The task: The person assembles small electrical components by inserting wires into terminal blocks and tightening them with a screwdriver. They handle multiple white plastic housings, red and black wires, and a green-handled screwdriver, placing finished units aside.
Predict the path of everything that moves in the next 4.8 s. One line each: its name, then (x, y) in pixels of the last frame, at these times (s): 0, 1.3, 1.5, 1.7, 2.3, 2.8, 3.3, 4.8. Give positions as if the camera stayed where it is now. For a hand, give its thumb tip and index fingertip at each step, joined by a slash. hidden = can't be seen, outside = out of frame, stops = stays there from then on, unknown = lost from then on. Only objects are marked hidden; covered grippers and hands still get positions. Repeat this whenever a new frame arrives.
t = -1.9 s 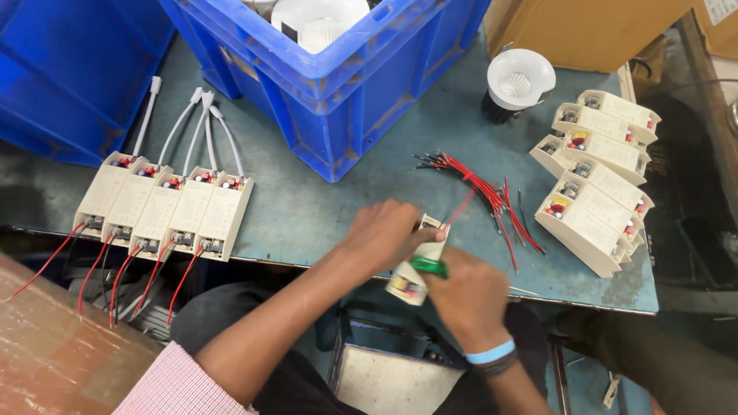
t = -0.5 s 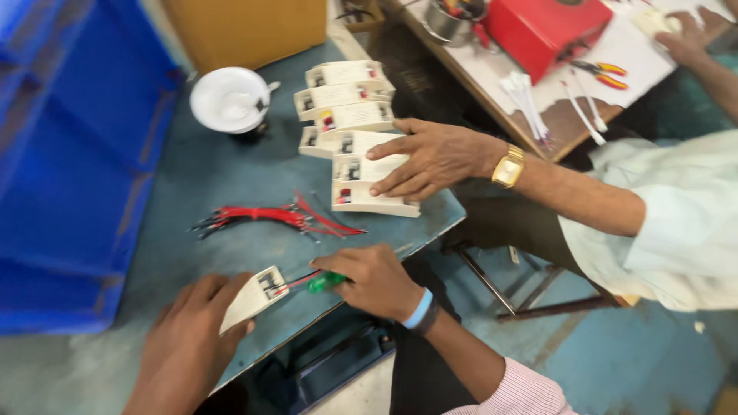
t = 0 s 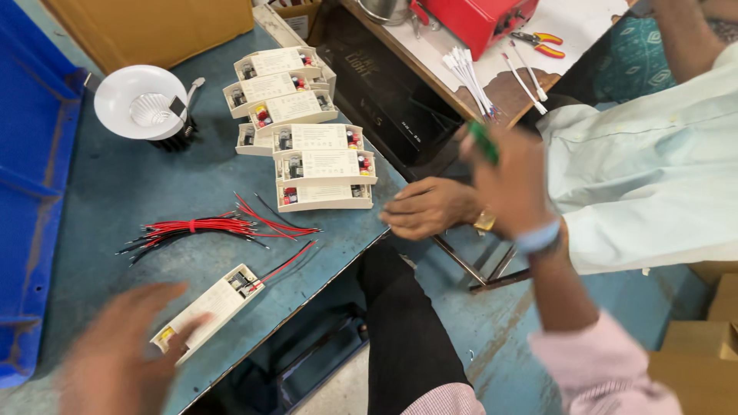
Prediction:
green-handled screwdriver: (482, 142) (498, 91) (505, 86) (438, 121) (193, 252) (205, 302) (198, 277) (269, 197)
bunch of white connector cables: (468, 78) (471, 85) (470, 73) (363, 92) (120, 302) (113, 305) stops
single white connector cable: hidden hidden hidden hidden hidden (161, 321) (109, 353) (76, 413)
left hand: (193, 325)/(169, 297) (123, 302)/(103, 325) (104, 302)/(82, 332) outside (76, 315)/(67, 295) (154, 340)/(152, 318) (119, 364)/(109, 345) (153, 356)/(153, 355)
right hand: (471, 145)/(473, 139) (386, 228)/(402, 227) (401, 226)/(408, 226) (386, 210)/(384, 204) (197, 257)/(181, 247) (192, 300)/(165, 294) (160, 291)/(164, 294) (306, 159)/(282, 238)

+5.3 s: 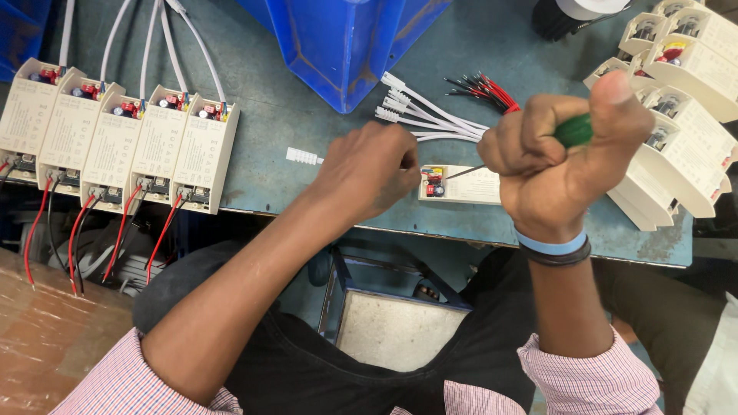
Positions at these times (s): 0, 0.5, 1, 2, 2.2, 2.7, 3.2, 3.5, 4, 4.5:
green-handled screwdriver: (565, 135) (553, 135) (541, 142) (560, 148) (564, 145) (564, 141) (555, 137) (548, 139) (554, 136) (554, 119)
single white connector cable: (344, 163) (344, 164) (346, 164) (351, 175) (350, 175) (352, 173) (361, 179) (359, 174) (359, 173) (358, 159)
left hand: (410, 174)/(404, 172) (410, 175)/(407, 173) (410, 176)/(404, 173) (424, 180)/(422, 171) (421, 180)/(423, 171) (423, 178)/(423, 171) (433, 178)/(428, 170) (432, 179)/(429, 170) (427, 182)/(426, 170) (426, 180)/(429, 171)
right hand: (641, 103)/(558, 171) (613, 106)/(545, 168) (598, 112)/(539, 174) (645, 112)/(557, 180) (644, 112)/(561, 179) (635, 114)/(559, 175) (600, 107)/(546, 167) (595, 104)/(542, 168) (602, 103)/(545, 163) (618, 78)/(553, 153)

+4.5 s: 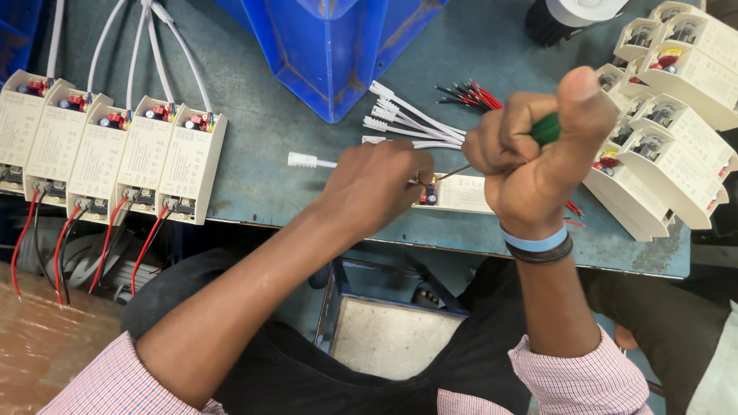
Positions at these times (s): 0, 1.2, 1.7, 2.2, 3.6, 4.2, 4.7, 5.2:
green-handled screwdriver: (540, 131) (502, 126) (505, 126) (510, 131) (515, 129) (506, 134) (499, 137) (499, 139)
single white connector cable: (348, 167) (381, 203) (375, 224) (395, 237) (393, 240) (394, 241) (391, 243) hidden
left hand: (416, 189)/(419, 180) (423, 184)/(410, 179) (417, 174)/(412, 169) (416, 168)/(410, 179) (431, 180)/(423, 174) (419, 189)/(418, 182) (421, 188)/(414, 186) (413, 178)/(419, 161)
right hand: (601, 93)/(541, 164) (532, 76)/(518, 139) (535, 76)/(519, 139) (542, 82)/(521, 143) (550, 91)/(521, 154) (538, 89)/(519, 153) (528, 88)/(511, 153) (528, 91)/(511, 155)

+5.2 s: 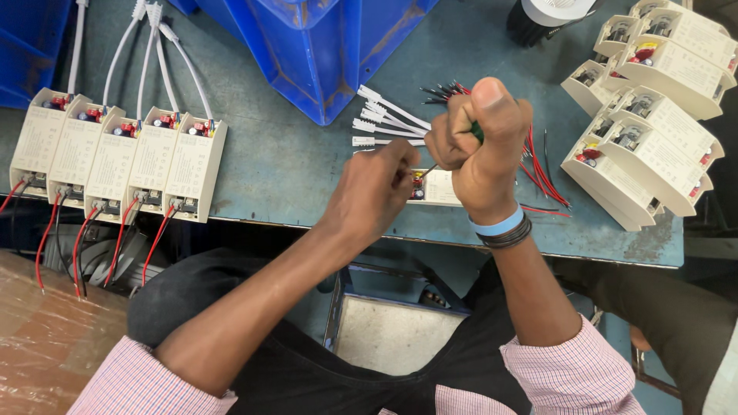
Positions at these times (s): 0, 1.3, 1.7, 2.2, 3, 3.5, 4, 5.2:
green-handled screwdriver: (474, 133) (489, 130) (477, 132) (496, 111) (497, 112) (493, 111) (478, 121) (488, 120)
single white connector cable: hidden (347, 199) (343, 195) (342, 180) (344, 183) (343, 194) (344, 192) (346, 204)
left hand: (403, 175)/(408, 159) (407, 187)/(406, 174) (409, 185)/(403, 180) (406, 180)/(410, 177) (408, 180)/(402, 172) (408, 182)/(403, 178) (410, 176)/(407, 170) (411, 183)/(403, 180)
right hand: (494, 86)/(489, 148) (515, 85)/(500, 152) (499, 87)/(491, 145) (542, 64)/(507, 140) (543, 57)/(505, 138) (538, 58)/(502, 139) (510, 76)/(492, 142) (517, 76)/(499, 137)

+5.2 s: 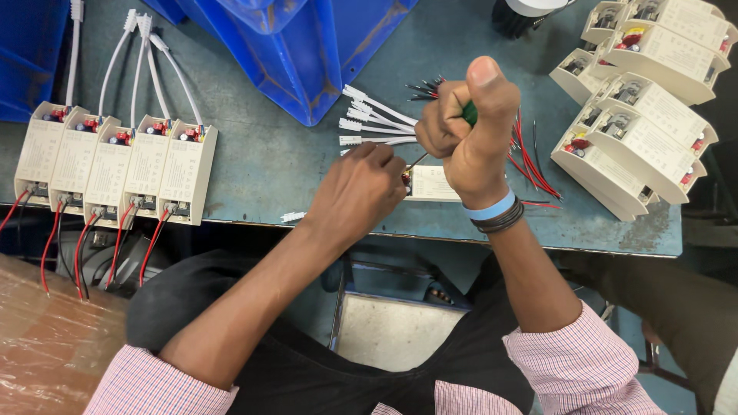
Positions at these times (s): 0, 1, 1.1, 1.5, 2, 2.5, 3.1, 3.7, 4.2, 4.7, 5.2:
green-handled screwdriver: (468, 114) (470, 115) (471, 114) (475, 113) (477, 111) (450, 125) (485, 124) (476, 125) (459, 132) (506, 160) (487, 192)
single white connector cable: (337, 203) (327, 191) (327, 192) (327, 188) (328, 177) (337, 165) (337, 177) stops
left hand: (400, 180)/(393, 177) (390, 190)/(389, 181) (392, 185)/(392, 174) (390, 184)/(397, 171) (385, 184)/(392, 179) (389, 175)/(395, 173) (405, 172)/(388, 169) (406, 177)/(385, 177) (401, 171)/(384, 176) (400, 162)/(385, 170) (394, 175)/(379, 174)
right hand: (491, 69)/(482, 131) (498, 73)/(481, 139) (498, 72)/(481, 140) (505, 71)/(485, 138) (510, 68)/(486, 138) (467, 84)/(467, 144) (517, 84)/(490, 152) (507, 80)/(482, 147) (473, 88)/(472, 145) (540, 132)/(506, 175) (445, 211)/(476, 162)

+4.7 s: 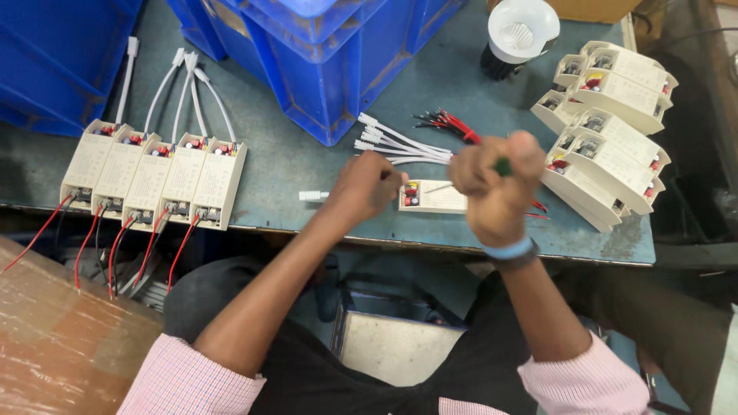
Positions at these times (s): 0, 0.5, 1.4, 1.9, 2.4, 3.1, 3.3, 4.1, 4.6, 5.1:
green-handled screwdriver: (499, 168) (483, 206) (428, 232) (391, 216) (401, 206) stops
white plastic driver housing: (438, 196) (437, 197) (398, 223) (300, 210) (254, 185) (259, 178) (257, 180) (257, 180) (259, 178) (228, 169)
single white connector cable: (345, 194) (344, 196) (306, 178) (240, 123) (257, 108) (252, 104) (253, 104) (253, 104) (255, 104) (244, 97)
left hand: (405, 180)/(391, 188) (399, 193)/(385, 192) (377, 217)/(383, 207) (297, 171)/(285, 168) (266, 165)/(266, 163) (268, 166)/(229, 136) (218, 170)/(127, 148) (273, 189)/(148, 139) (291, 190)/(199, 133) (266, 181)/(172, 125)
right hand: (526, 142)/(500, 183) (446, 223)/(472, 181) (387, 247)/(407, 217) (359, 236)/(364, 205) (369, 215)/(379, 193) (372, 218)/(382, 198) stops

